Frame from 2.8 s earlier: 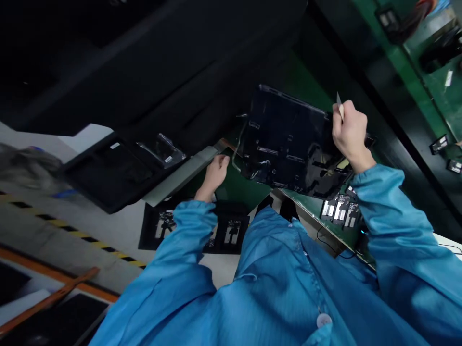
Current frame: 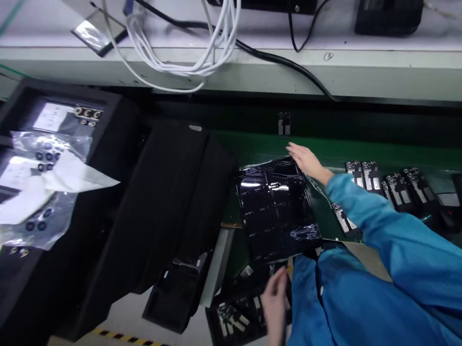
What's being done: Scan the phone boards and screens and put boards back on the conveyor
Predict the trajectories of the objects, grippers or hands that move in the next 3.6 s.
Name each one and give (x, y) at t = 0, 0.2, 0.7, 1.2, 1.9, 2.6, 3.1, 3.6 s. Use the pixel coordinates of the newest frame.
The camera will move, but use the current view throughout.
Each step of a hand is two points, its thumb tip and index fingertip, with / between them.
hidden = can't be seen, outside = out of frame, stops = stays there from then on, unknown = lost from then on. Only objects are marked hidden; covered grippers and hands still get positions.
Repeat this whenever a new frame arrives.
glossy black plastic tray lid: (276, 210) (278, 208) (276, 206) (269, 188) (275, 183) (289, 151) (335, 170) (345, 212)
black tray of phone screens: (276, 214) (278, 213) (274, 211) (270, 194) (272, 200) (272, 200) (272, 200) (284, 185)
left hand: (280, 266)/(279, 264) (246, 243)/(239, 237) (274, 228)/(265, 228) (284, 207)/(278, 211) (294, 201)/(276, 199) (333, 185)/(321, 176) unknown
right hand: (293, 160)/(288, 156) (313, 187)/(308, 179) (285, 174)/(279, 165) (309, 154)/(307, 151) (325, 159)/(322, 157) unknown

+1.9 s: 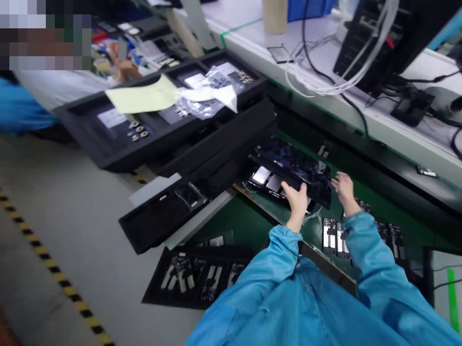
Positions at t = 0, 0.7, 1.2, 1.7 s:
glossy black plastic tray lid: (292, 168) (318, 149) (339, 191) (329, 233)
black tray of phone screens: (278, 186) (278, 186) (278, 186) (290, 181)
left hand: (303, 186)/(288, 179) (338, 191)/(332, 180) unknown

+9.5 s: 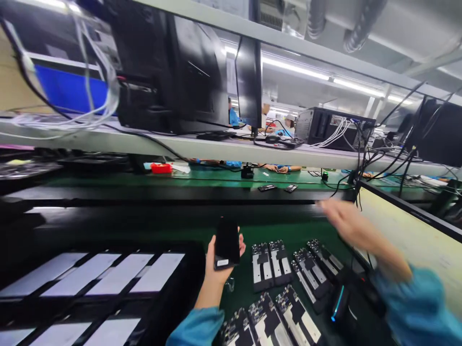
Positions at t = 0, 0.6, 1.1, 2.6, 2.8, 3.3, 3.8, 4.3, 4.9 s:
phone screen and board assembly: (227, 244) (219, 272) (227, 258) (299, 272) (300, 261) (295, 268) (304, 253) (296, 260) (299, 268)
black handheld barcode scanner: (342, 303) (342, 303) (342, 303) (342, 303) (342, 303) (361, 313) (347, 330) (346, 336) (332, 314)
left hand: (221, 236)/(233, 227) (221, 265)/(226, 261) (228, 258)/(225, 249) (297, 292)/(281, 271) (300, 283)/(289, 267) (287, 263)/(304, 259) (291, 246)/(313, 246) (290, 246)/(303, 249) (303, 249)/(304, 249)
right hand: (324, 204)/(314, 210) (318, 145)/(317, 147) (326, 142)/(328, 140) (302, 272)/(305, 269) (302, 265)/(306, 259) (369, 341)/(366, 307) outside outside (329, 345)/(329, 334)

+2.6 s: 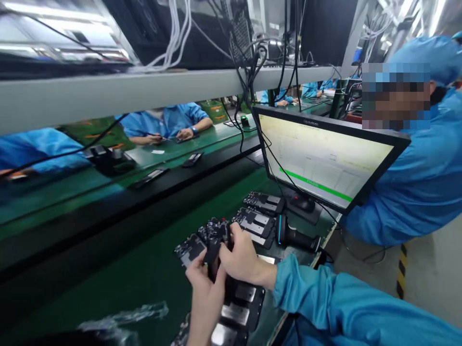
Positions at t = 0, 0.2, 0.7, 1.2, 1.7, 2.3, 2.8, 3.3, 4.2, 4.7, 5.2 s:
phone screen and board assembly: (217, 245) (212, 236) (209, 246) (213, 226) (205, 240) (215, 242) (215, 246) (214, 247) (212, 236) (213, 231) (213, 225)
black handheld barcode scanner: (290, 234) (290, 234) (288, 223) (272, 253) (272, 258) (261, 250) (256, 249) (246, 243) (259, 236) (243, 257) hidden
left hand: (220, 263)/(199, 257) (218, 256)/(205, 248) (194, 251)/(221, 228) (188, 233)/(223, 211) (184, 235)/(213, 222) (209, 223)/(215, 220) (191, 230)/(212, 232) (194, 229)/(206, 240) (205, 226)/(205, 229) unknown
right hand: (217, 245)/(219, 239) (213, 240)/(215, 232) (294, 238)/(289, 219) (268, 304)/(278, 294) (270, 300)/(280, 290) (258, 278)/(256, 271) (248, 279)/(248, 268) (236, 281)/(240, 270) (249, 280)/(257, 274) (242, 294)/(233, 278) unknown

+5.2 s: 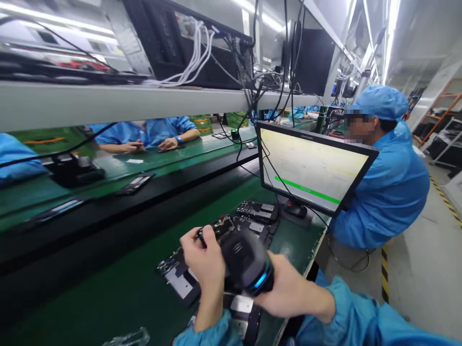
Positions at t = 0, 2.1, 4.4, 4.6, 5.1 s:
phone screen and board assembly: (204, 240) (291, 264) (209, 182) (216, 184) (216, 184)
black handheld barcode scanner: hidden (285, 243) (307, 233) (294, 221) (296, 231)

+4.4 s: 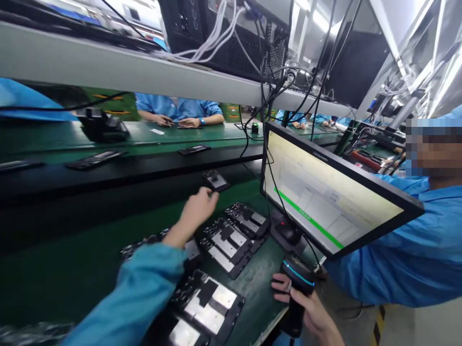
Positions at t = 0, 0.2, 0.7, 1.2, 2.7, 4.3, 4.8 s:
black handheld barcode scanner: (297, 279) (286, 257) (285, 271) (293, 290) (229, 282) (230, 286) (254, 342)
phone screen and board assembly: (245, 221) (245, 221) (245, 221) hidden (240, 233) hidden (223, 259)
left hand: (224, 201)/(217, 201) (240, 219)/(232, 217) (245, 227)/(236, 220) unknown
right hand: (289, 294)/(283, 277) (277, 273)/(272, 258) (275, 292)/(271, 275) (280, 309)/(277, 293) (226, 288)/(234, 271) (218, 317)/(228, 296) outside

